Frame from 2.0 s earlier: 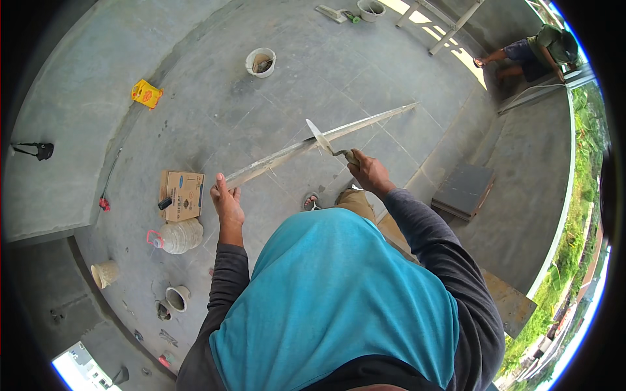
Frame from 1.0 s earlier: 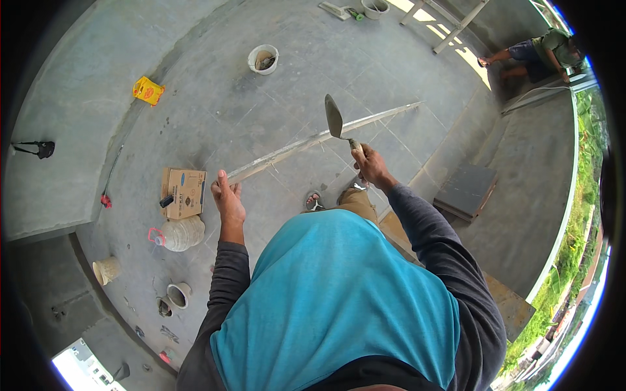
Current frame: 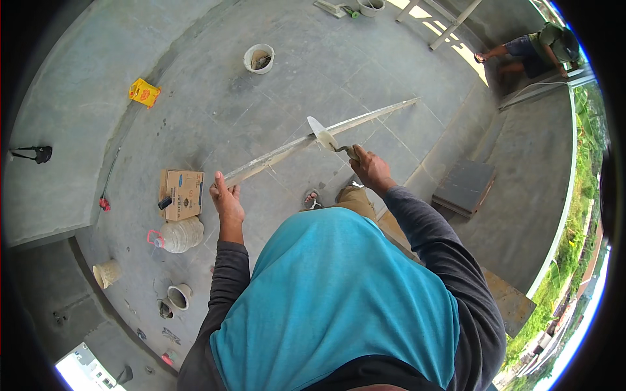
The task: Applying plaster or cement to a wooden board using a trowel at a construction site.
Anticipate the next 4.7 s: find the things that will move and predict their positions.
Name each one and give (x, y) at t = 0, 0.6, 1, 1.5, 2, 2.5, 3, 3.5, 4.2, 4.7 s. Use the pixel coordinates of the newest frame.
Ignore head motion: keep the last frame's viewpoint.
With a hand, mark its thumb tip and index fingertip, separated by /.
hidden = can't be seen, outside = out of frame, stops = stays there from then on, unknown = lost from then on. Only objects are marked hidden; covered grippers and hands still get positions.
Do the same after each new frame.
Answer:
metal trowel with wooden handle: (328, 142) (354, 135) (360, 136) (310, 134) (310, 133) (323, 128) (305, 143) (291, 148) (280, 149) (295, 142)
right hand: (352, 160)/(355, 148) (368, 153)/(372, 147) (377, 158)/(381, 151) (337, 157)/(340, 144) (332, 155)/(335, 149) (335, 155)/(337, 156) (330, 159)/(332, 158) (319, 168)/(322, 162) (309, 170)/(312, 162) (317, 164)/(321, 162)

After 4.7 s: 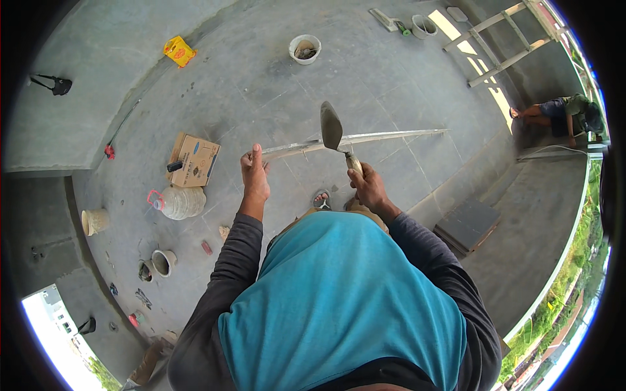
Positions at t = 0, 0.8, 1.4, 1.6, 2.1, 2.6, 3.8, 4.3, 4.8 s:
metal trowel with wooden handle: (334, 141) (348, 142) (353, 138) (345, 140) (344, 140) (321, 147) (302, 147) stops
left hand: (255, 142)/(254, 147) (256, 145)/(253, 149) (255, 143)/(254, 147) (255, 143)/(254, 146) (256, 145)/(256, 149) (258, 143)/(258, 147) (266, 138)/(267, 141) (270, 143)/(269, 140) (274, 142)/(273, 138)
right hand: (350, 168)/(352, 167) (363, 168)/(365, 167) (363, 169)/(365, 168) (359, 170)/(360, 168) (359, 168)/(361, 164) (347, 173)/(349, 163) (336, 173)/(337, 157) (337, 171)/(338, 156) (338, 169)/(340, 153)

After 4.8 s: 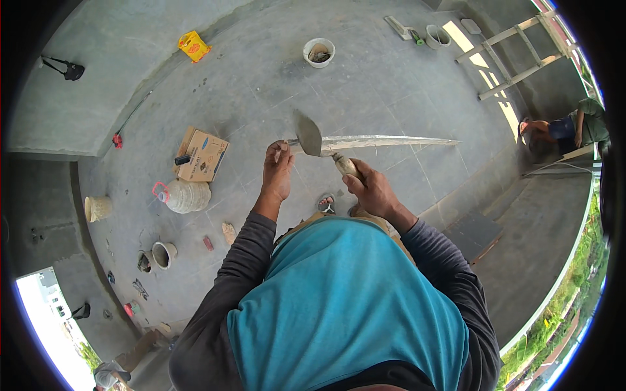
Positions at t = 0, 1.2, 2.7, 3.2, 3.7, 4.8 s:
metal trowel with wooden handle: (313, 147) (396, 153) (382, 151) (376, 153) (348, 158) (355, 143)
long wooden board with nails: (366, 140) (372, 142) (360, 140) (353, 142) (368, 142) (371, 144)
right hand: (346, 173)/(348, 158) (410, 181)/(410, 162) (399, 181)/(399, 159) (401, 183)/(399, 161) (383, 187)/(380, 165) (378, 166)/(380, 162)

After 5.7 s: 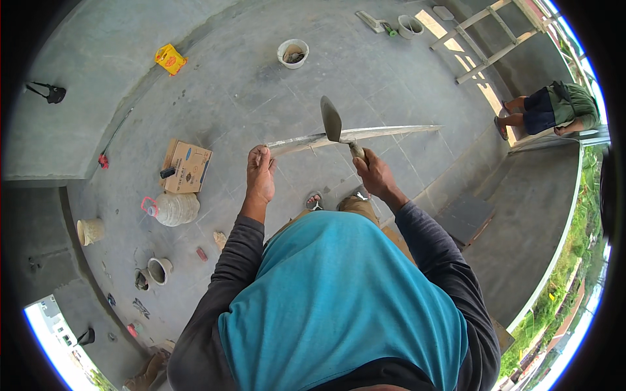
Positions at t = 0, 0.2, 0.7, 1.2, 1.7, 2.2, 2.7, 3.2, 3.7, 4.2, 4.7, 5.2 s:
metal trowel with wooden handle: (334, 133) (338, 128) (342, 135) (359, 148) (351, 145) (346, 145) (340, 147) (344, 143) (343, 143) (316, 143) (307, 145) (305, 130)
long wooden board with nails: (348, 135) (351, 133) (352, 134) (337, 138) (330, 137) (353, 132) (351, 133) (355, 132) (352, 130) (343, 131) stops
right hand: (356, 156)/(359, 152) (357, 155)/(360, 152) (362, 156)/(364, 154) (377, 173)/(380, 156) (378, 171)/(373, 152) (377, 170)/(372, 149) (369, 172)/(363, 151) (371, 168)/(364, 148) (370, 167)/(364, 146) (351, 168)/(341, 145) (347, 168)/(340, 143) (338, 158)/(340, 142)

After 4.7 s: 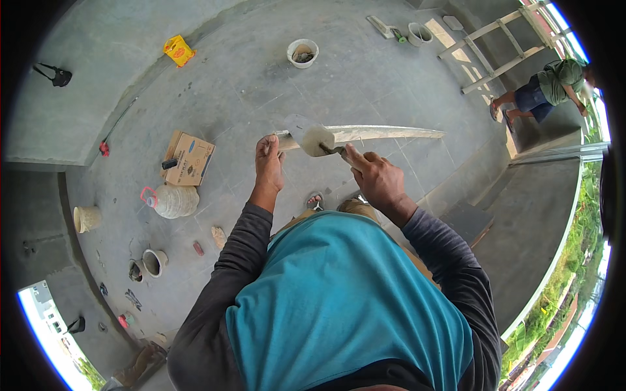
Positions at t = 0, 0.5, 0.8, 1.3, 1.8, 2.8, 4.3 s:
metal trowel with wooden handle: (319, 143) (318, 127) (338, 136) (306, 146) (319, 143) (310, 142) (318, 152)
long wooden board with nails: (352, 133) (357, 132) (358, 134) (351, 130) (354, 132) (362, 132) (370, 130)
left hand: (275, 133)/(272, 134) (280, 133)/(277, 132) (280, 134)/(277, 134) (276, 131)/(274, 131) (279, 131)/(277, 130) (289, 133)/(289, 131) (282, 134)/(280, 133)
right hand: (357, 168)/(352, 143) (349, 157)/(352, 142) (368, 167)/(369, 144) (354, 171)/(343, 146) (359, 167)/(355, 140) (347, 161)/(347, 136) (362, 180)/(359, 156)

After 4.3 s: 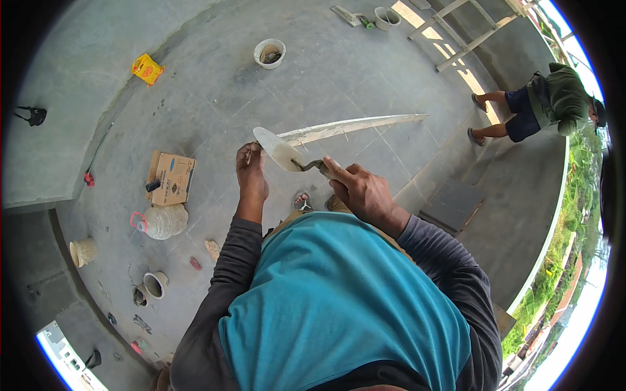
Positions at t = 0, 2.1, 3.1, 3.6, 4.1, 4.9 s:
metal trowel with wooden handle: (291, 158) (424, 165) (428, 184) (428, 187) (425, 179) (429, 194)
long wooden board with nails: (342, 126) (351, 118) (414, 85) (350, 72) (381, 79) (467, 100)
left hand: (254, 144)/(252, 143) (159, 94)/(187, 94) (341, 47)/(315, 5) (204, 21)/(193, 53) (325, 78)/(317, 87) (474, 130)/(459, 114)
right hand: (340, 180)/(333, 156) (409, 175)/(409, 178) (415, 190)/(413, 196) (415, 192)/(412, 198) (413, 189)/(412, 194) (419, 203)/(417, 208)

